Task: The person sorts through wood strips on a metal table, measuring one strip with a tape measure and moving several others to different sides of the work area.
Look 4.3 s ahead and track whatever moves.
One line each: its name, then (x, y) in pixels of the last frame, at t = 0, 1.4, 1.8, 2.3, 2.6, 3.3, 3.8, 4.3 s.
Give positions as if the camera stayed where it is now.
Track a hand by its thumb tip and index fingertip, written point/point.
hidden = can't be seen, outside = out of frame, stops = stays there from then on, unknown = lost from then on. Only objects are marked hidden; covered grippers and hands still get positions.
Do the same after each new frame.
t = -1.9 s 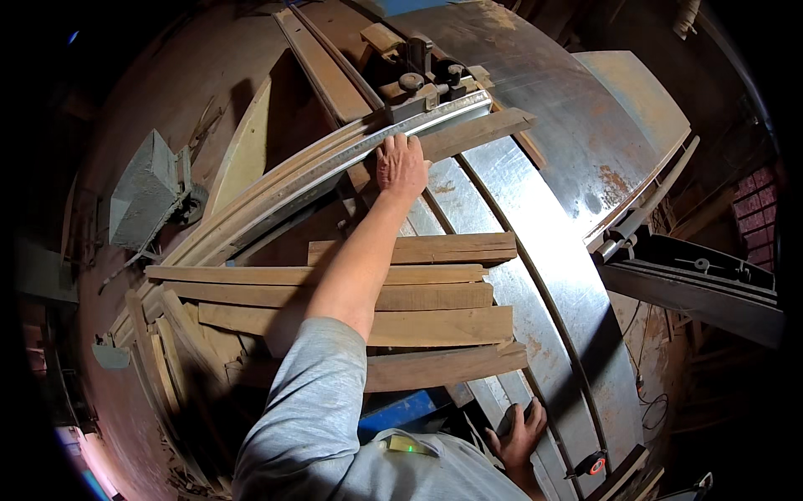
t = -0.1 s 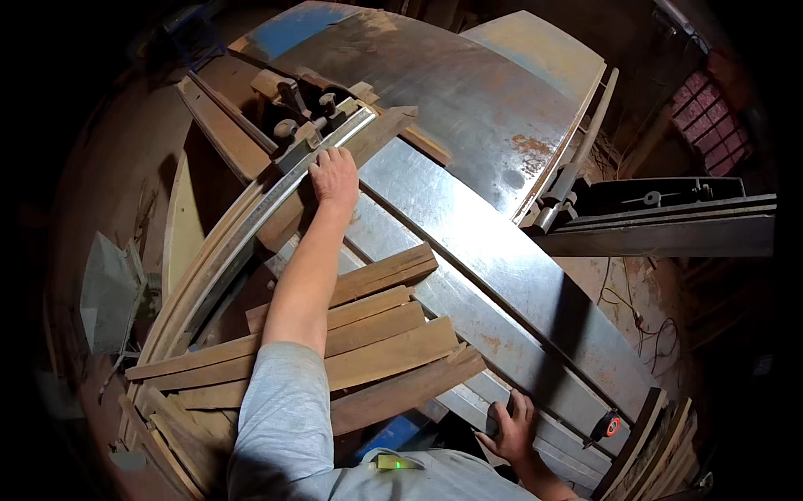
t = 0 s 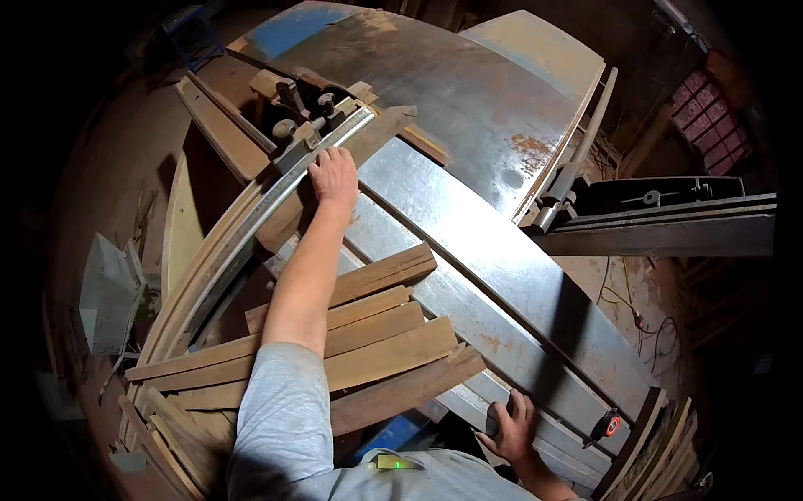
brown wood strip: (341, 165) (329, 165) (330, 166) (324, 168) (318, 177) (305, 191) (318, 196) (321, 227)
left hand: (342, 162)/(336, 156) (313, 201)/(286, 172) (313, 200)/(285, 172) (312, 199)/(285, 171) (298, 218)/(280, 190) (278, 237)/(261, 227) (296, 249)/(271, 235) (283, 299)/(290, 292)

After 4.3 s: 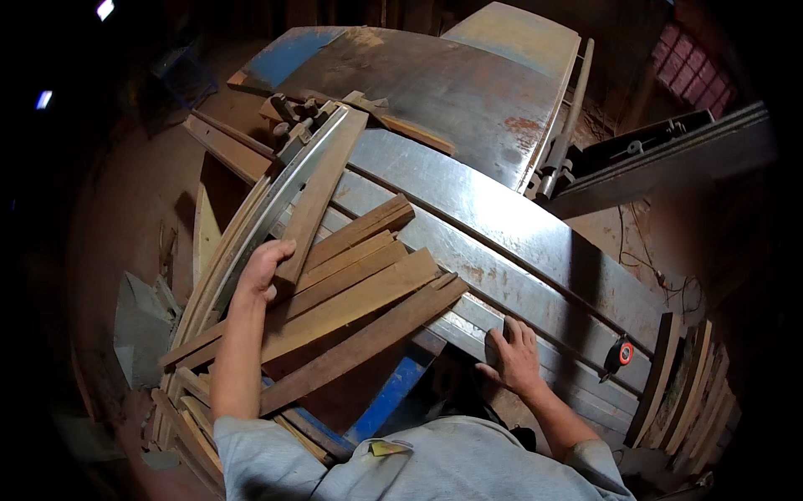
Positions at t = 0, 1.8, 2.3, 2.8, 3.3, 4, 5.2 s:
brown wood strip: (319, 190) (612, 401) (628, 386) (634, 378) stops
yellowish wood strip: hidden (688, 388) (688, 388) (688, 388) (688, 388) (676, 388) (660, 388)
left hand: (292, 246)/(299, 246) (563, 466)/(558, 447) (606, 430)/(596, 420) (627, 406)/(617, 403) (619, 404)/(608, 404) (619, 405)/(608, 403) (618, 416)/(613, 387)
right hand: (482, 365)/(494, 332) (590, 438)/(594, 419) (606, 455)/(615, 444) (612, 433)/(620, 430) (618, 425)/(623, 423) (624, 432)/(611, 431) (599, 438)/(592, 434)

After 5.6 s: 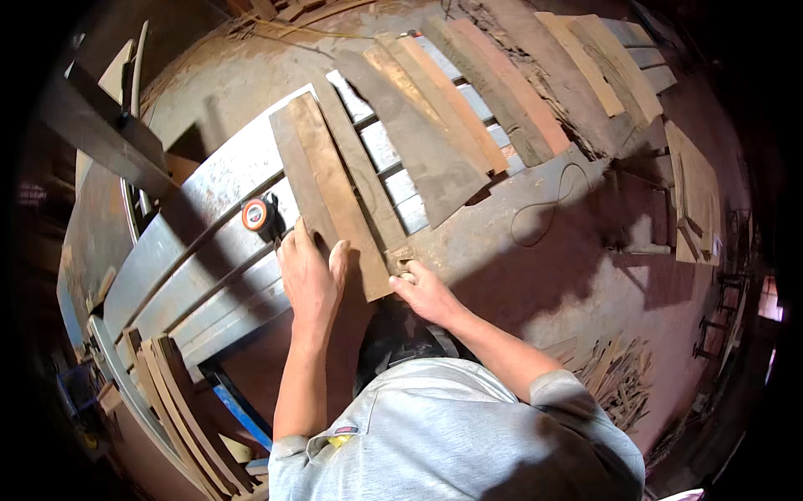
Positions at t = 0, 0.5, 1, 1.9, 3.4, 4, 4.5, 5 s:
tan wood strip: (340, 194) (331, 171) stops
yellowish wood strip: (363, 169) (350, 149) (349, 160) (367, 161) (393, 113) stops
wide gray tapered board: (417, 144) (417, 144) (417, 144) (420, 139) (434, 105) stops
left hand: (337, 247)/(300, 218) (395, 170)/(371, 139) (372, 193)/(353, 151) (411, 152)/(352, 135) (370, 374)/(353, 351) (314, 421)/(295, 412) (302, 419)/(285, 413) (280, 428)/(273, 423)
right hand: (389, 280)/(396, 267) (467, 212)/(467, 204) (475, 215)/(498, 166) (470, 203)/(477, 165) (436, 328)/(437, 299) (356, 246)/(346, 213) (340, 329)/(323, 316) (293, 363)/(278, 348)

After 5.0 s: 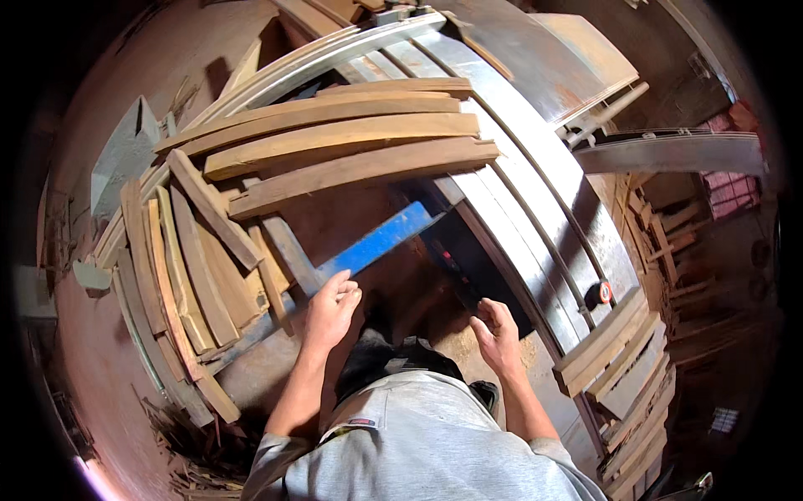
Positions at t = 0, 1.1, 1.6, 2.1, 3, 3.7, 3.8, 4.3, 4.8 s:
dark notched wood strip: (364, 169) (362, 176) (361, 179) (384, 181) (384, 188) (369, 187) (368, 185) (380, 175) (395, 166)
left hand: (356, 292)/(348, 274) (373, 177)/(352, 176) (377, 178)/(352, 180) (361, 205)/(340, 176) (365, 215)/(358, 182) (384, 203)/(371, 174) (386, 191)/(375, 164) (368, 214)/(368, 160) (365, 206)/(365, 168)
right hand: (472, 320)/(481, 301) (508, 248)/(517, 221) (497, 243)/(510, 207) (481, 243)/(502, 208) (482, 245)/(502, 210) (493, 250)/(511, 215) (492, 249)/(511, 214) (485, 246)/(503, 211) (482, 251)/(504, 216)

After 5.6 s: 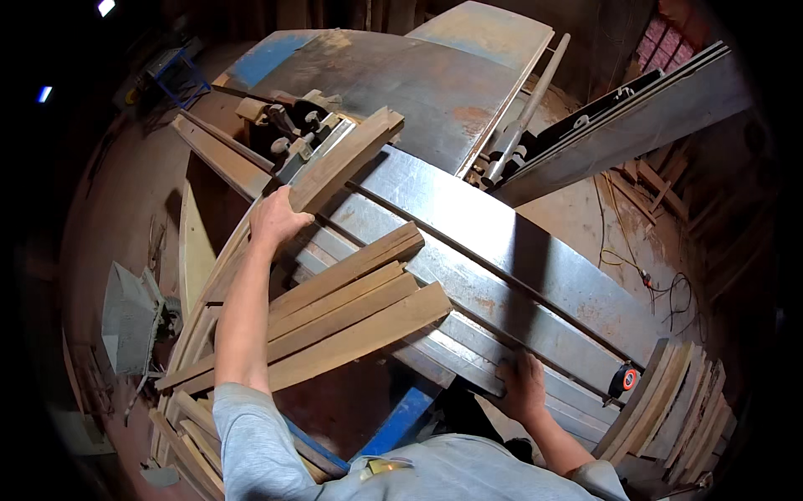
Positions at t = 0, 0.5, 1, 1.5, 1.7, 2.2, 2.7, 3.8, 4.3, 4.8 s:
dark notched wood strip: (307, 194) (315, 197) (312, 196) (300, 204) (298, 203) (312, 183) (302, 209) stops
orange and black tape measure: (626, 380) (626, 380) (626, 380) (626, 380) (626, 380) (626, 380) (629, 357) (339, 397) (221, 414) (221, 384)
left hand: (307, 218)/(286, 190) (320, 219)/(300, 198) (315, 211)/(296, 195) (317, 206)/(301, 195) (316, 206)/(296, 191) (296, 214)/(281, 190) (376, 254)/(358, 219) (364, 388)/(347, 370) (231, 407)/(233, 410) (232, 387)/(232, 392)
right hand: (487, 398)/(502, 365) (488, 402)/(503, 370) (489, 403)/(505, 371) (494, 403)/(510, 369) (492, 400)/(508, 368) (481, 404)/(495, 367) (624, 361)/(635, 340) (423, 351)/(413, 333) (398, 157)/(401, 163) (359, 161)/(360, 166)

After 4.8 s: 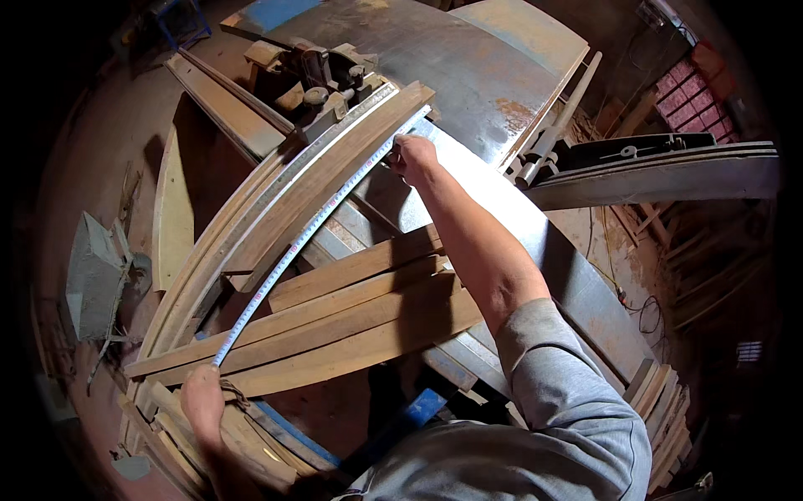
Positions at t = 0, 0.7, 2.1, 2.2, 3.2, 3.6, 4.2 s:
orange and black tape measure: (207, 376) (198, 367) (405, 339) (420, 337) (584, 390) stops
left hand: (211, 370)/(209, 374) (204, 360)/(204, 370) (423, 335)/(393, 305) (442, 339)/(413, 307) (312, 205)/(286, 167) (328, 190)/(297, 155) (319, 194)/(298, 158)
right hand: (392, 137)/(391, 142) (388, 131)/(386, 135) (424, 370)/(421, 330) (438, 371)/(436, 330) (535, 355)/(547, 339) (492, 355)/(516, 325) (492, 354)/(513, 324)

